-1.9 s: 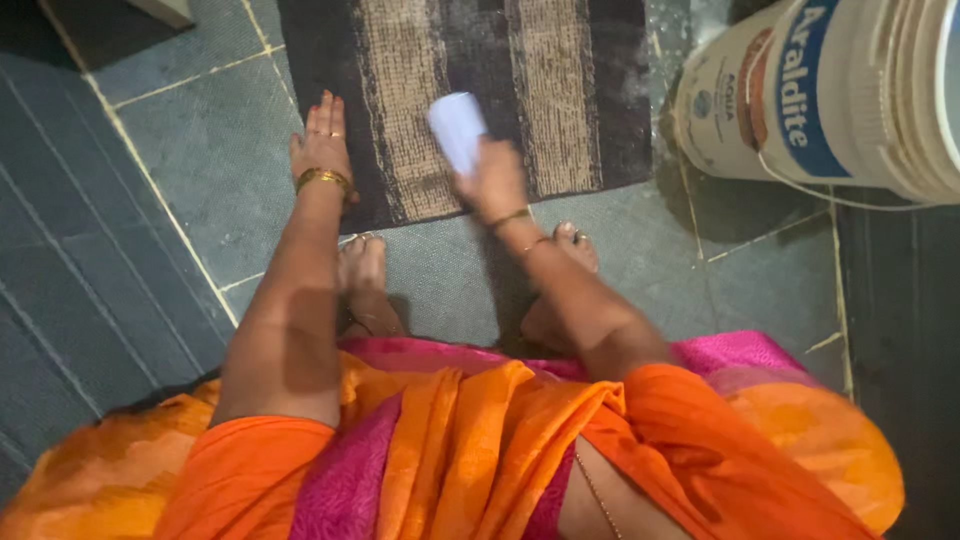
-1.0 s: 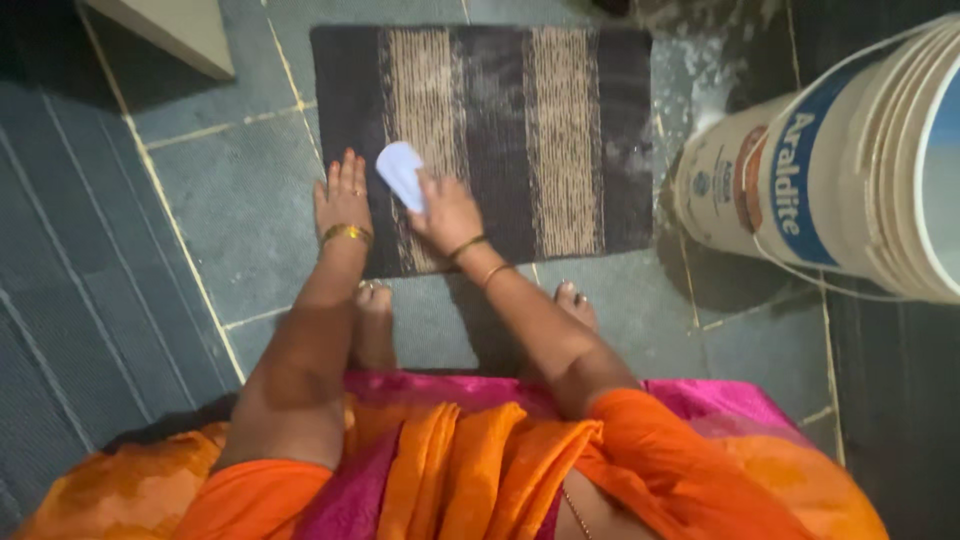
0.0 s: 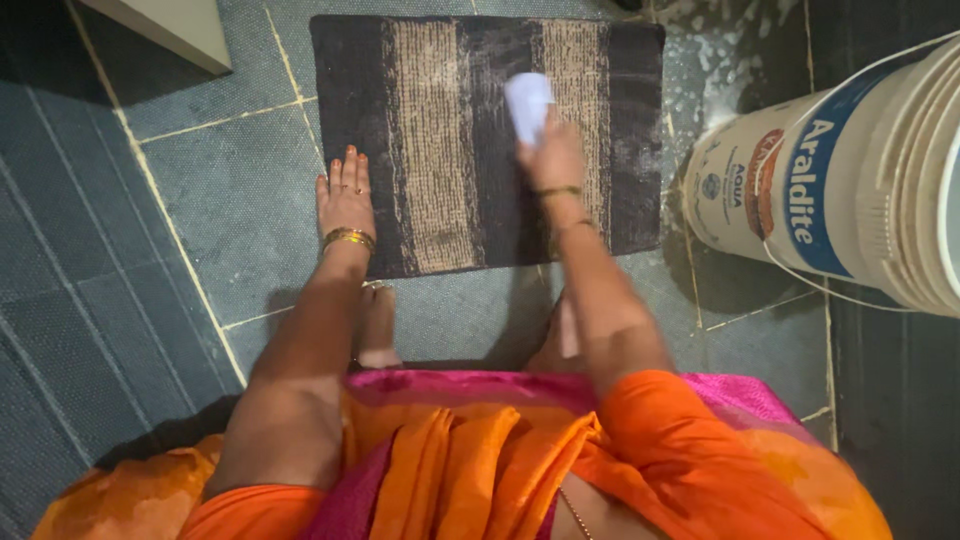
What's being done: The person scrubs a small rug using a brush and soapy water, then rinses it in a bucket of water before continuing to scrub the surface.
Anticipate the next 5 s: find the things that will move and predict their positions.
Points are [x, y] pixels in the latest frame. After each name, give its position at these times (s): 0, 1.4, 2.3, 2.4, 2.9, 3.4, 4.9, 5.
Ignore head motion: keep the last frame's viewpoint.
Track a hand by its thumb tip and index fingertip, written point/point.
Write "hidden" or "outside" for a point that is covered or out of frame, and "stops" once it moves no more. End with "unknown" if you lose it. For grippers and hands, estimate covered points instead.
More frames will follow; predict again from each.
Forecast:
pale lavender scrub brush: [530, 111] [489, 79] [516, 41] [583, 52] [473, 68] [541, 49] [684, 89] [644, 53]
right hand: [520, 147]/[549, 114] [492, 118]/[507, 86] [512, 81]/[536, 46] [564, 83]/[594, 46] [490, 102]/[502, 73] [538, 90]/[564, 53] [645, 85]/[689, 81] [626, 80]/[670, 62]

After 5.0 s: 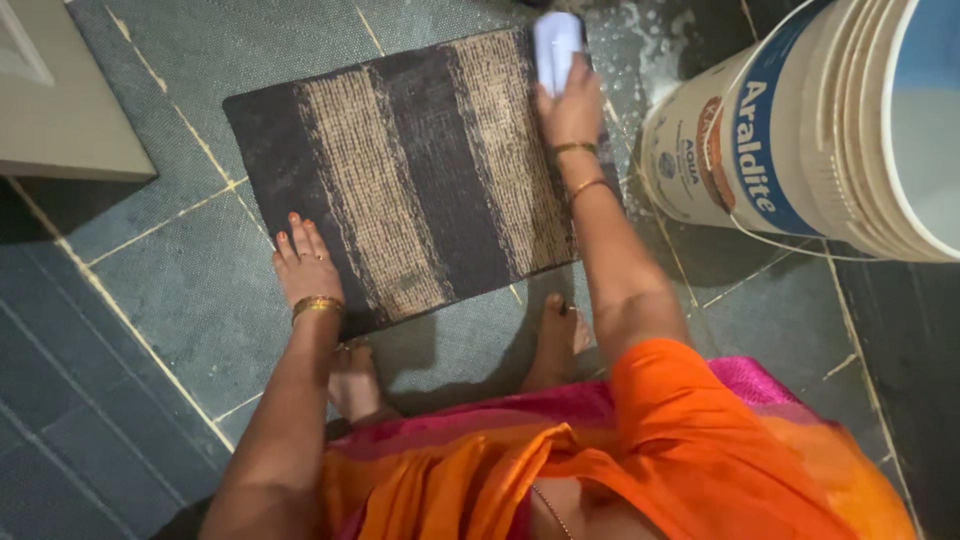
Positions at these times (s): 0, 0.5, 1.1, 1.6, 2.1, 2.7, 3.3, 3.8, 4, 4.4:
pale lavender scrub brush: [558, 54] [635, 50] [628, 75] [416, 155] [430, 107] [525, 89] [266, 159] [279, 133] [283, 207] [276, 164]
left hand: [316, 261]/[305, 218] [316, 260]/[304, 219] [314, 264]/[307, 218] [322, 257]/[310, 218] [325, 265]/[311, 222] [332, 259]/[316, 221] [308, 230]/[309, 221] [255, 169]/[246, 160] [342, 305]/[321, 282] [334, 305]/[325, 289]
right hand: [547, 85]/[587, 57] [602, 71]/[646, 40] [590, 99]/[629, 68] [443, 180]/[441, 141] [431, 151]/[454, 116] [508, 122]/[548, 80] [301, 189]/[278, 136] [308, 165]/[287, 113] [319, 227]/[289, 191] [313, 184]/[282, 147]

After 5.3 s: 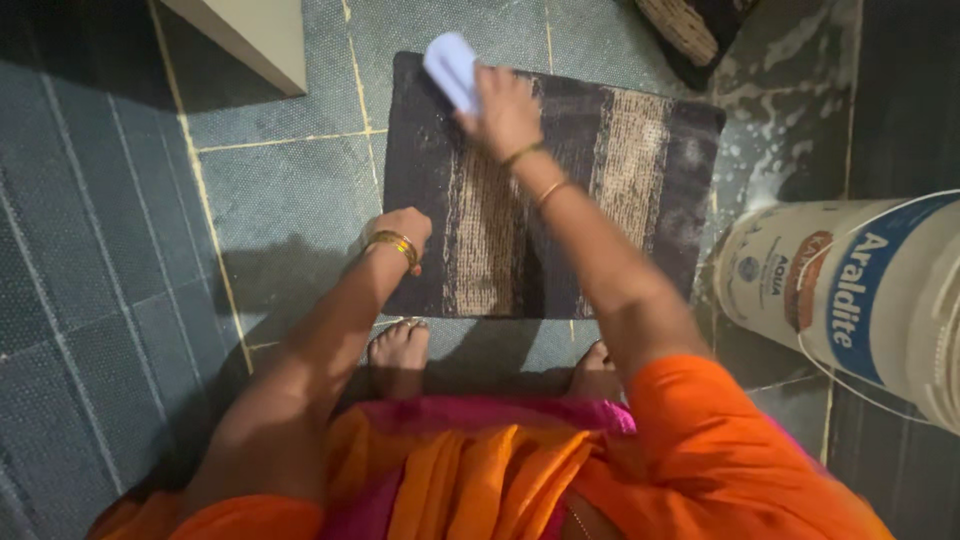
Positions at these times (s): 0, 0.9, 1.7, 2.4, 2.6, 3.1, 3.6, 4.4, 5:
pale lavender scrub brush: [456, 75] [610, 126] [633, 137] [672, 259] [693, 313] [685, 396] hidden hidden [766, 479]
dark rug with beige stripes: [546, 195] [546, 195] [546, 195] [546, 195] [546, 195] [546, 195] [559, 202] [584, 218] [558, 197]
left hand: [411, 268]/[412, 244] [415, 267]/[413, 238] [415, 262]/[411, 237] [411, 256]/[413, 224] [408, 238]/[412, 221] [425, 262]/[405, 219] [458, 222]/[437, 183] [522, 254]/[485, 229] [525, 248]/[479, 219]
right hand: [462, 117]/[478, 66] [602, 158]/[625, 147] [624, 177]/[656, 163] [675, 302]/[702, 278] [700, 361]/[724, 332] [696, 378]/[725, 355] [666, 321]/[712, 300] [623, 275]/[628, 258] outside

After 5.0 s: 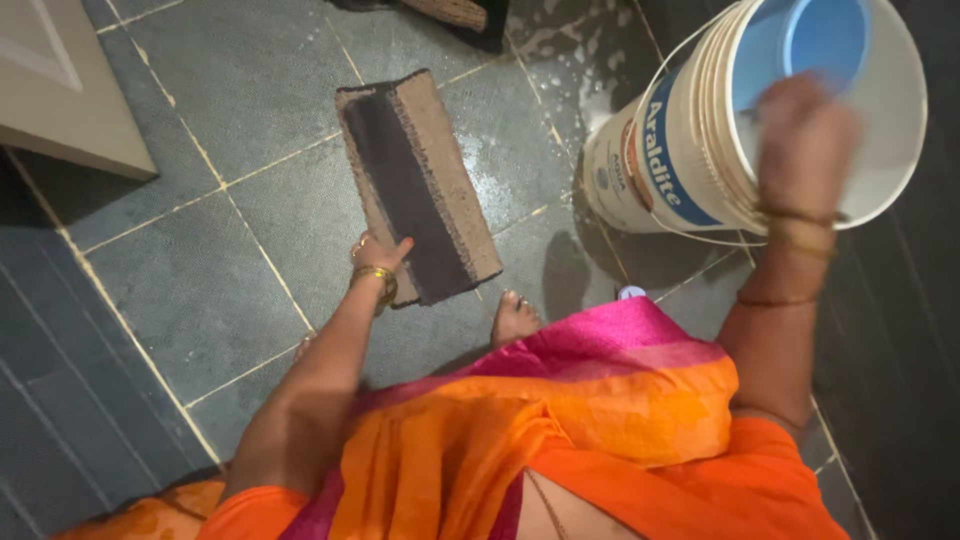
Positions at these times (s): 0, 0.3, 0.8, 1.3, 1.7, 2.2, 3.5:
dark rug with beige stripes: [417, 187] [433, 217] [432, 150] [433, 69] outside stops
white Araldite bucket: [753, 123] [753, 123] [753, 123] [753, 123] [753, 123] [744, 204] [756, 210]
blue plastic mug: [807, 42] [807, 42] [807, 42] [766, 120] [772, 146] [760, 367] [713, 396]
left hand: [412, 242]/[367, 235] [422, 233]/[399, 243] [434, 109]/[432, 103] unknown
right hand: [787, 77]/[773, 100] [783, 110]/[775, 126] [809, 142]/[801, 147] [779, 172]/[819, 126] [821, 167]/[833, 161] [753, 368]/[762, 366] [746, 294]/[747, 307]

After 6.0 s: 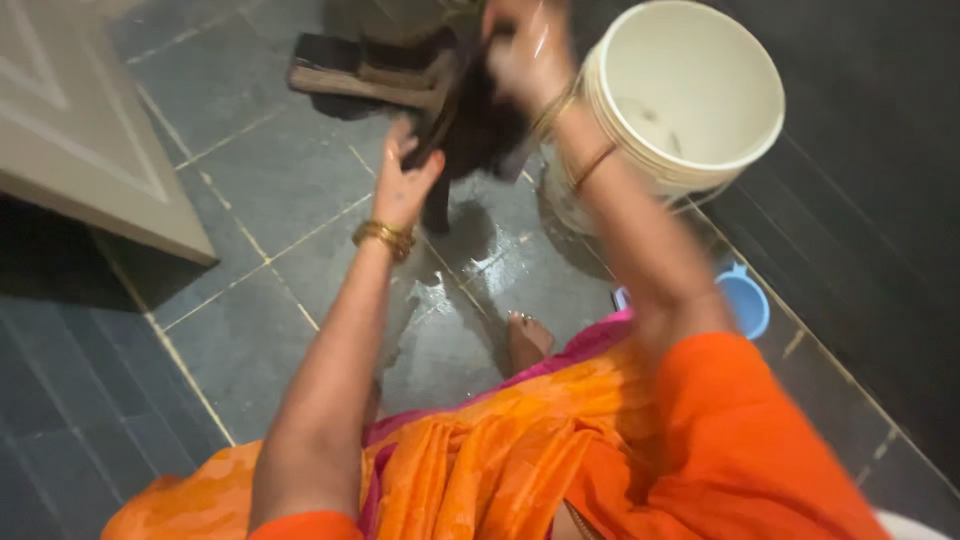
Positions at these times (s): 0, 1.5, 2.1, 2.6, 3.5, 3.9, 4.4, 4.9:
dark brown and beige mat: [473, 120] [432, 193] [426, 192] [393, 223] [398, 296] [402, 292] [391, 287] [386, 287]
left hand: [436, 161]/[395, 127] [398, 243]/[378, 228] [394, 227]/[384, 217] [374, 255]/[363, 252] [336, 302]/[326, 292] [339, 307]/[334, 303] [353, 308]/[330, 304] [348, 310]/[327, 305]

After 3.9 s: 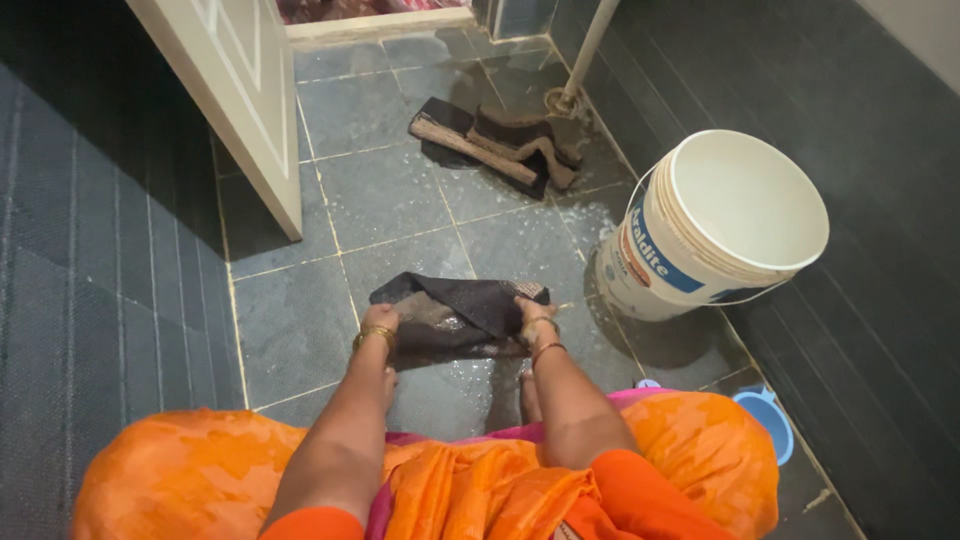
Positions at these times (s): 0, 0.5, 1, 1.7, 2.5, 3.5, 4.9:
dark brown and beige mat: [458, 315] [449, 308] [445, 306] stops
left hand: [397, 309]/[392, 306] [409, 314]/[388, 307] [403, 315]/[385, 307] [413, 296]/[401, 303] [399, 306]/[389, 309] [399, 302]/[392, 308] [389, 306]/[374, 314]
right hand: [518, 295]/[542, 299] [499, 300]/[498, 300] [529, 294]/[520, 298] [650, 356]/[657, 369] [517, 323]/[520, 329] [516, 323]/[518, 326] [520, 330]/[534, 324]

